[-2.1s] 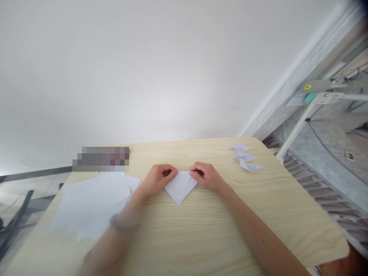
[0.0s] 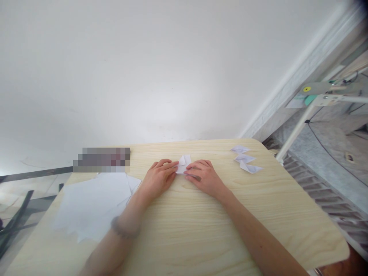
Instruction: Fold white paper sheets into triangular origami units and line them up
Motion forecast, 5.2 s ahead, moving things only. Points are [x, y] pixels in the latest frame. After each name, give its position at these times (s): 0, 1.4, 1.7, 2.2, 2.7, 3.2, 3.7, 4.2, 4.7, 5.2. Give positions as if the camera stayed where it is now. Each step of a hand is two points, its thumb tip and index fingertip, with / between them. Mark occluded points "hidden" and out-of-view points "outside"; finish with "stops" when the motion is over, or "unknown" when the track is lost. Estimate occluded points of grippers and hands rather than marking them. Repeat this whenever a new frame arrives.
white folded origami paper: [183, 165] [185, 162] [185, 162] [185, 161] [185, 162] [187, 162] [187, 163] [186, 172] [185, 173] [184, 176]
left hand: [175, 174]/[180, 170] [179, 178]/[189, 170] [180, 177]/[188, 171] [180, 177]/[189, 170] [180, 178]/[189, 171] [180, 178]/[187, 173] [180, 178]/[186, 174] [180, 176]/[179, 178] [178, 173]/[182, 169] [179, 176]/[182, 169]
right hand: [187, 177]/[184, 175] [192, 165]/[193, 166] [193, 164]/[194, 166] [193, 165]/[194, 166] [192, 169]/[193, 163] [205, 167]/[195, 158] [195, 168]/[193, 160] [194, 169]/[192, 162] [192, 170]/[189, 159] [193, 168]/[188, 165]

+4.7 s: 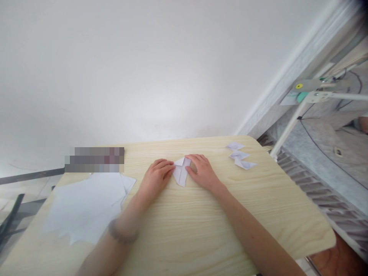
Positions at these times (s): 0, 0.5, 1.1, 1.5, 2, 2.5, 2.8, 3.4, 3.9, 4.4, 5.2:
right hand: [188, 168]/[185, 157] [188, 167]/[183, 163] [188, 171]/[178, 168] [188, 172]/[178, 169] [189, 169]/[180, 165] [190, 170]/[179, 169] [189, 173]/[179, 170] [189, 173]/[179, 171] [189, 174]/[179, 171] [191, 175]/[179, 167] [189, 176]/[180, 167]

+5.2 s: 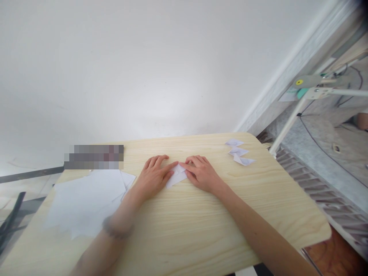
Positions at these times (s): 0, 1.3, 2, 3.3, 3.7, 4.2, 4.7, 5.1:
left hand: [172, 172]/[178, 163] [174, 167]/[173, 175] [177, 170]/[177, 173] [171, 172]/[171, 166] [171, 170]/[172, 170] [167, 173]/[175, 171] [169, 176]/[173, 175] [171, 173]/[169, 173]
right hand: [188, 172]/[179, 164] [186, 166]/[184, 169] [186, 166]/[185, 155] [182, 172]/[179, 161] [185, 169]/[180, 165] [185, 170]/[181, 171] [189, 173]/[185, 174] [186, 174]/[179, 171]

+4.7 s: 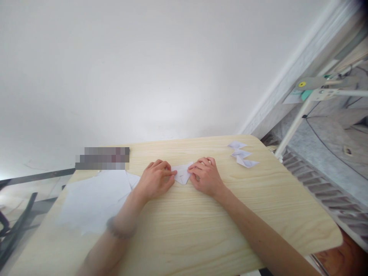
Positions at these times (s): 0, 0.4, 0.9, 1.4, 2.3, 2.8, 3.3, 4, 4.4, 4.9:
left hand: [173, 177]/[177, 176] [174, 174]/[173, 174] [172, 172]/[174, 166] [176, 169]/[175, 168] [182, 173]/[179, 167] [179, 171]/[177, 164] [176, 174]/[180, 161] [179, 174]/[178, 162] [178, 172]/[177, 165] [179, 172]/[179, 167]
right hand: [192, 174]/[188, 175] [189, 175]/[182, 172] [193, 170]/[190, 170] [190, 173]/[189, 156] [187, 175]/[189, 179] [189, 173]/[189, 176] [193, 169]/[197, 177] [192, 177]/[191, 185] [197, 178]/[189, 184] [192, 170]/[190, 172]

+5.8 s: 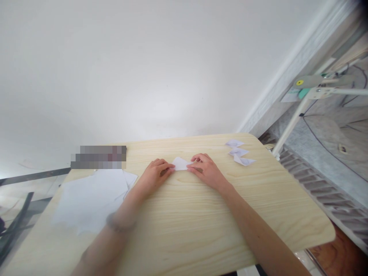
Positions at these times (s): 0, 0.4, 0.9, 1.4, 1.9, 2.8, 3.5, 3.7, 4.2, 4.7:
white folded origami paper: [181, 165] [180, 166] [180, 167] [179, 165] [180, 167] [179, 166] [178, 169] [179, 167] [179, 169] [174, 162]
left hand: [173, 170]/[177, 168] [172, 168]/[176, 165] [171, 168]/[174, 165] [171, 169]/[173, 164] [171, 168]/[173, 164] [175, 172]/[178, 169] [175, 172]/[177, 172] [170, 169]/[172, 169] [177, 173]/[180, 171] [169, 166]/[170, 164]
right hand: [190, 169]/[188, 169] [188, 165]/[184, 164] [188, 166]/[184, 164] [183, 177]/[176, 173] [193, 172]/[189, 174] [186, 170]/[183, 170] [185, 169]/[181, 171] [190, 166]/[187, 167] [183, 171]/[180, 172] [195, 163]/[194, 164]

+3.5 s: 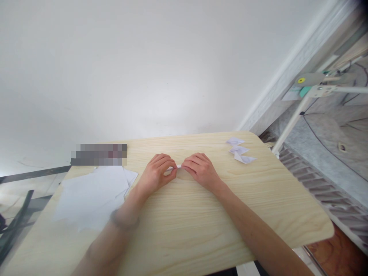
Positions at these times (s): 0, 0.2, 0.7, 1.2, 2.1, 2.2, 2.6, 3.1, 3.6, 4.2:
white folded origami paper: [179, 166] [179, 165] [180, 167] [174, 160] [180, 161] [179, 162] [179, 165] [177, 164] [173, 165] [176, 166]
left hand: [175, 169]/[177, 170] [170, 167]/[173, 167] [177, 170]/[180, 169] [169, 164]/[170, 162] [167, 165]/[171, 163] [167, 165]/[171, 163] [173, 169]/[176, 167] [173, 169]/[172, 169] [174, 170]/[174, 156] [175, 167]/[174, 166]
right hand: [185, 167]/[182, 168] [190, 164]/[187, 165] [183, 169]/[181, 169] [196, 161]/[195, 162] [194, 161]/[192, 162] [193, 162]/[192, 163] [186, 167]/[185, 167] [191, 165]/[187, 165] [185, 170]/[182, 168] [189, 167]/[185, 165]

